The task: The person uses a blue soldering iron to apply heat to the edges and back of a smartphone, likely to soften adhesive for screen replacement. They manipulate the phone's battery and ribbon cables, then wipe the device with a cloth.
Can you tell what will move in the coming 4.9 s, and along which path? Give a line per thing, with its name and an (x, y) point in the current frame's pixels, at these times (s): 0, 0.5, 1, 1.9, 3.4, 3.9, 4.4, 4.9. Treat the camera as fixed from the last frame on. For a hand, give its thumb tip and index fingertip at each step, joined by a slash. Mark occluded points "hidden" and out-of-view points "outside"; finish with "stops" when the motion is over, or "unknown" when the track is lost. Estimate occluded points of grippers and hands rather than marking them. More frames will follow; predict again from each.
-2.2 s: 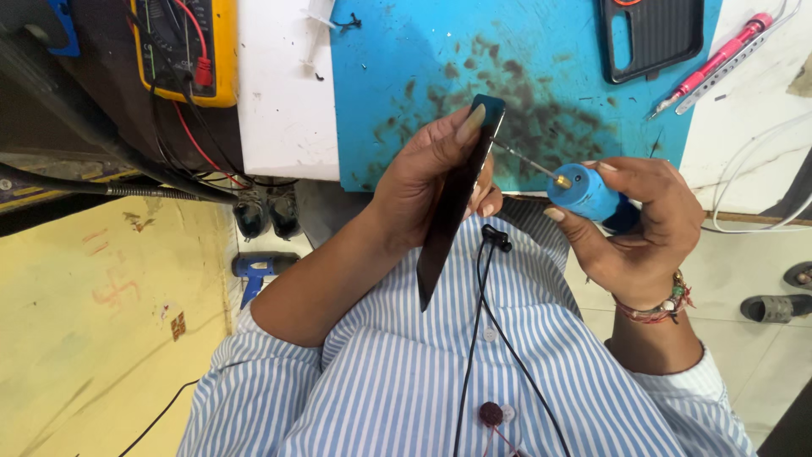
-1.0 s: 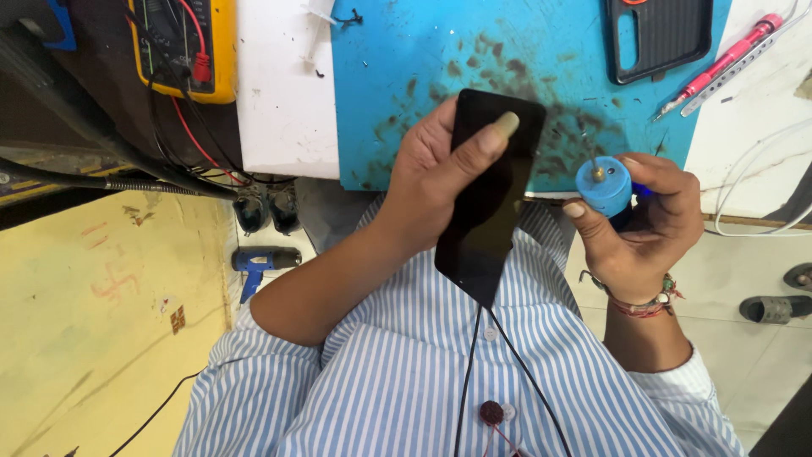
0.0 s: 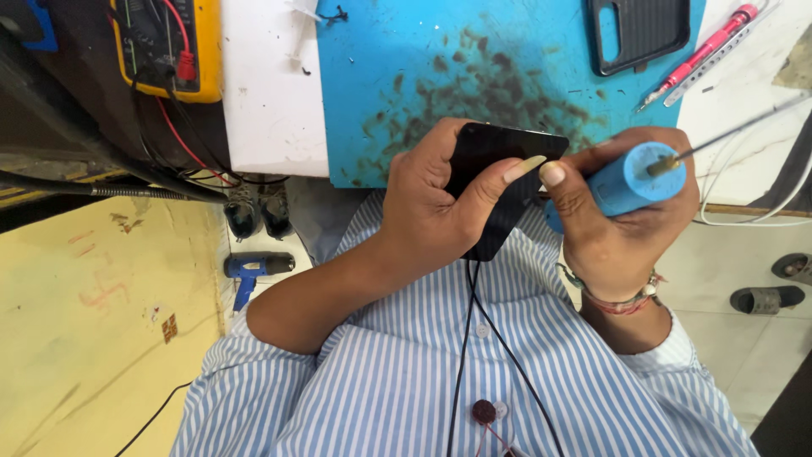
phone screen panel with yellow backing: (497, 188) (439, 140) (484, 104) (590, 154) (468, 180) (466, 188) stops
blue soldering-iron-style tool: (627, 184) (578, 195) (595, 183) (703, 162) (614, 201) (621, 203) (615, 207) (616, 207)
left hand: (517, 163)/(506, 150) (435, 96)/(432, 82) (489, 138)/(500, 130) (479, 159)/(471, 117) (460, 128)/(477, 129) (467, 134)/(485, 132) (465, 132)/(483, 127) (462, 126)/(483, 124)
right hand: (554, 166)/(608, 158) (531, 206)/(552, 180) (541, 189)/(567, 168) (619, 161)/(688, 126) (577, 205)/(636, 177) (596, 207)/(648, 186) (591, 208)/(638, 189) (591, 209)/(641, 190)

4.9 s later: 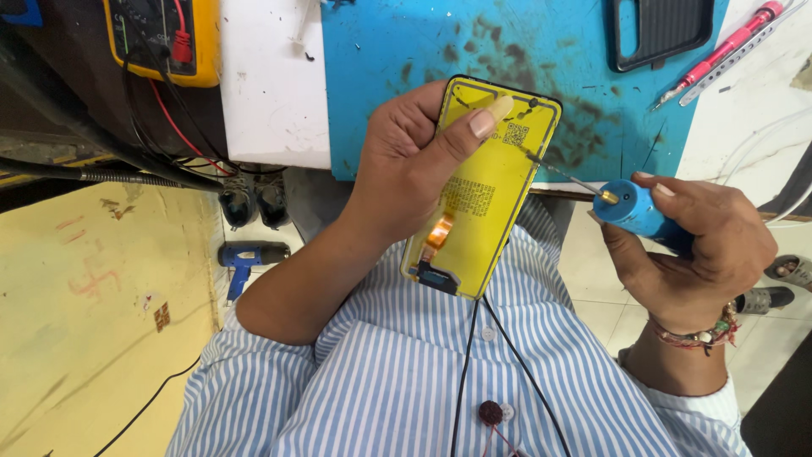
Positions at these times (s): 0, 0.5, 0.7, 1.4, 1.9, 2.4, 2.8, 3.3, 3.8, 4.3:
phone screen panel with yellow backing: (480, 189) (474, 201) (477, 208) (480, 208) (481, 206) (482, 206) (483, 208) (483, 208) (400, 176) (401, 177)
blue soldering-iron-style tool: (632, 209) (612, 215) (606, 219) (590, 222) (584, 227) (595, 224) (590, 227) (572, 232) (593, 229) (583, 227)
left hand: (482, 120)/(503, 119) (481, 116)/(507, 123) (490, 119)/(516, 125) (487, 116)/(518, 116) (489, 114)/(519, 115) (491, 115)/(520, 118) (493, 122)/(520, 121) (489, 122)/(517, 122) (414, 100)/(450, 142) (392, 142)/(448, 154)
right hand: (605, 210)/(661, 193) (578, 217)/(635, 191) (570, 228)/(626, 194) (558, 235)/(607, 203) (554, 238)/(602, 200) (564, 233)/(616, 196) (561, 236)/(610, 199) (553, 260)/(577, 211) (575, 248)/(601, 211) (559, 249)/(590, 209)

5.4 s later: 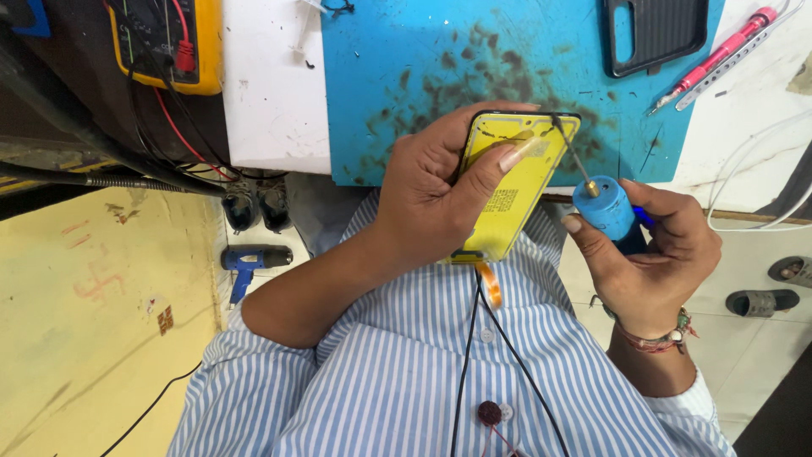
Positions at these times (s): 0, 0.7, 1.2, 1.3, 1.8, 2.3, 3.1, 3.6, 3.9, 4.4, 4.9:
phone screen panel with yellow backing: (505, 188) (498, 187) (500, 183) (507, 186) (512, 198) (516, 197) (465, 137) (446, 117) (445, 116) (444, 113) (502, 91)
blue soldering-iron-style tool: (605, 209) (604, 209) (596, 212) (593, 211) (595, 214) (585, 225) (601, 242) (592, 245) (591, 244) (608, 232) (574, 199)
left hand: (509, 156)/(521, 125) (502, 148)/(511, 118) (504, 148)/(515, 110) (507, 161)/(522, 116) (513, 181)/(535, 130) (488, 184)/(526, 160) (461, 120)/(468, 100) (438, 97)/(437, 81) (437, 98)/(436, 79) (438, 95)/(437, 79) (449, 118)/(451, 49)
right hand: (578, 215)/(625, 198) (573, 214)/(628, 196) (566, 216)/(615, 197) (563, 211)/(611, 194) (563, 215)/(613, 194) (573, 235)/(603, 208) (573, 244)/(614, 223) (565, 243)/(606, 224) (564, 241)/(606, 226) (578, 236)/(623, 217) (561, 216)/(569, 164)

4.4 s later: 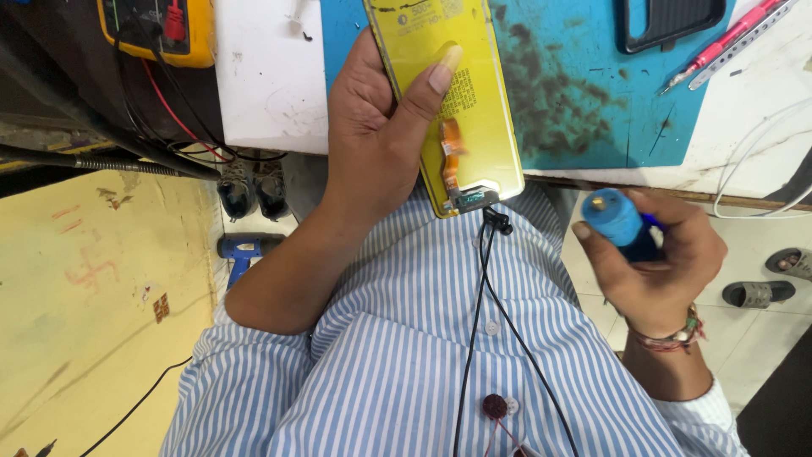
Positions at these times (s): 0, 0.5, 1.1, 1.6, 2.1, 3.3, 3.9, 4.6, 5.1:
phone screen panel with yellow backing: (448, 91) (508, 71) (510, 88) (497, 78) (490, 67) (494, 75) (478, 75) stops
blue soldering-iron-style tool: (614, 220) (581, 185) (621, 197) (616, 224) (618, 224) (581, 246) (639, 235) (649, 223) (636, 212)
left hand: (442, 72)/(441, 55) (454, 97)/(456, 23) (516, 139)/(547, 134) (513, 127)/(530, 112) (518, 127)/(533, 107) (510, 120)/(532, 107) (510, 137)/(527, 126) (505, 140)/(521, 132) (498, 112)/(543, 98)
right hand: (582, 223)/(630, 203) (568, 202)/(576, 148) (616, 211)/(615, 172) (580, 227)/(637, 197) (583, 222)/(636, 206) (559, 248)/(601, 222) (611, 231)/(663, 214) (617, 223)/(671, 208) (600, 214)/(656, 194)

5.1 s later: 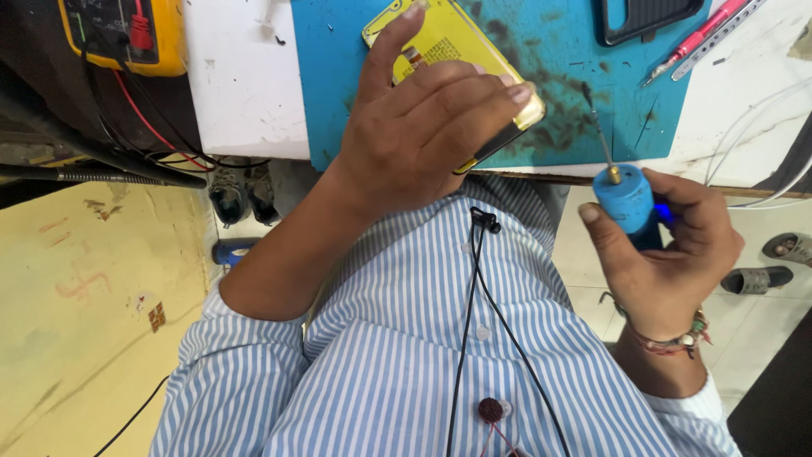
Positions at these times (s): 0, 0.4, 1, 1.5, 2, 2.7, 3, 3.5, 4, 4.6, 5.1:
phone screen panel with yellow backing: (454, 74) (443, 67) stops
blue soldering-iron-style tool: (627, 203) (605, 212) (610, 214) (613, 217) (612, 218) (606, 219) (610, 217) (600, 213) (599, 214) (600, 213) (603, 209)
left hand: (480, 108)/(524, 93) (476, 134)/(505, 142) (473, 134)/(494, 136) (461, 131)/(492, 128) (460, 132)/(491, 129) (468, 131)/(495, 127) (470, 133)/(495, 129) (475, 133)/(500, 135) (477, 132)/(492, 138) (473, 134)/(491, 131) (475, 132)/(496, 127)
right hand: (590, 206)/(646, 184) (572, 211)/(621, 189) (577, 216)/(628, 193) (578, 219)/(631, 199) (578, 219)/(632, 193) (574, 218)/(629, 200) (577, 217)/(630, 201) (568, 214)/(621, 191) (568, 214)/(618, 193) (568, 213)/(620, 194) (572, 208)/(623, 196)

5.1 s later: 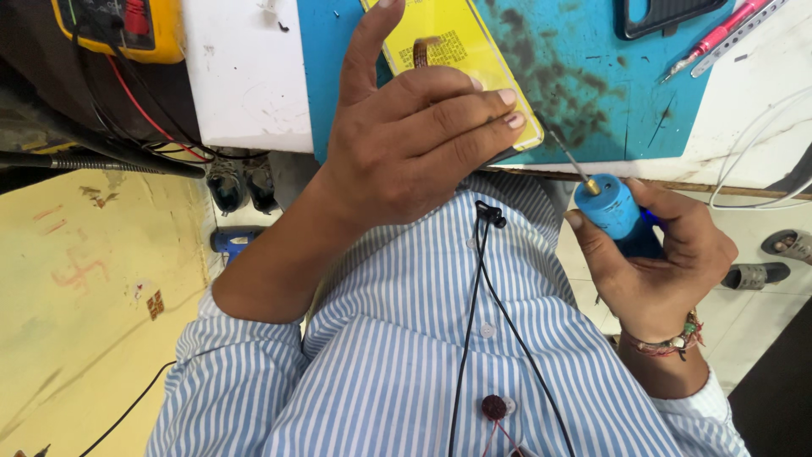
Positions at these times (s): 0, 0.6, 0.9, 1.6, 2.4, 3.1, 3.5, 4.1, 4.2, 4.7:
phone screen panel with yellow backing: (452, 56) (455, 66) (460, 68) (482, 74) (482, 74) (483, 75) (482, 75) (483, 79) (481, 82) (521, 127)
blue soldering-iron-style tool: (610, 208) (612, 213) (615, 213) (604, 218) (617, 215) (598, 218) (586, 222) (555, 233) (551, 236) (625, 225)
left hand: (485, 129)/(507, 123) (475, 118)/(515, 104) (480, 117)/(522, 99) (497, 106)/(546, 84) (500, 104)/(543, 83) (495, 106)/(541, 83) (494, 108)/(542, 81) (493, 116)/(542, 76) (484, 114)/(538, 75) (533, 157)/(572, 166)
right hand: (579, 207)/(632, 196) (577, 213)/(636, 200) (578, 212)/(636, 202) (569, 218)/(627, 204) (577, 213)/(641, 204) (562, 219)/(619, 204) (553, 222)/(611, 200) (524, 239)/(576, 206) (520, 243)/(572, 206) (588, 228)/(646, 199)

